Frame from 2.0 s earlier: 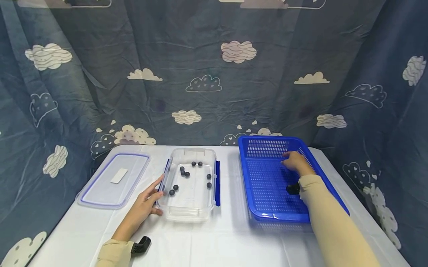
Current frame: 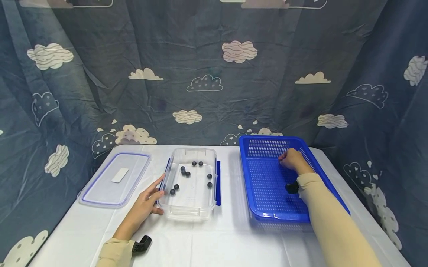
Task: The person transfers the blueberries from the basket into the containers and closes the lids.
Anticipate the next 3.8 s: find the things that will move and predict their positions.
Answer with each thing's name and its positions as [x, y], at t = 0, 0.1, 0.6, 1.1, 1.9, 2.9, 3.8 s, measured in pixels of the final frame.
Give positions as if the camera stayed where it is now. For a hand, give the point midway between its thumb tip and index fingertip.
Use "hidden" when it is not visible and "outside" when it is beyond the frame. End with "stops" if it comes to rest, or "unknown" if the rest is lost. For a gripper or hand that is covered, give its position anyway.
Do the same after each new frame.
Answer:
blueberry: [280, 162] [280, 161] [271, 154] [264, 151] [247, 148] [213, 154] [208, 170]
right hand: [286, 161] [285, 160] [276, 154] [269, 151] [251, 147] [219, 153] [211, 157]

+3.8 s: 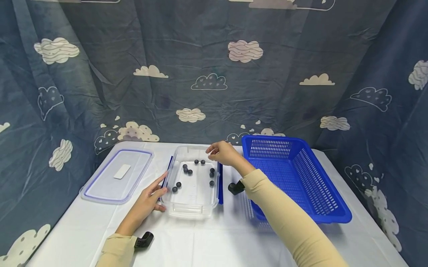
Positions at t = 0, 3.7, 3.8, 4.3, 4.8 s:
clear lid with blue rim: [119, 175] [117, 169] [117, 167] [128, 152] [155, 148]
left hand: [174, 180] [95, 177] [96, 176] [109, 164] [134, 160]
right hand: [214, 156] [140, 178] [141, 176] [156, 159] [187, 151]

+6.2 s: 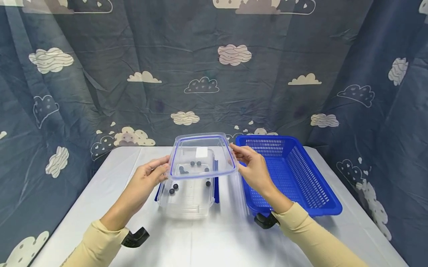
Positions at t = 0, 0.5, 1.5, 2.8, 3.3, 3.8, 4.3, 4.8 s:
clear lid with blue rim: [202, 155] [197, 144] [193, 147] [189, 170] [188, 172] stops
left hand: [176, 161] [173, 154] [168, 147] [174, 165] [174, 169] [175, 169] [175, 171] [173, 177]
right hand: [235, 152] [234, 147] [230, 140] [217, 164] [216, 169] [217, 171] [217, 171] [219, 179]

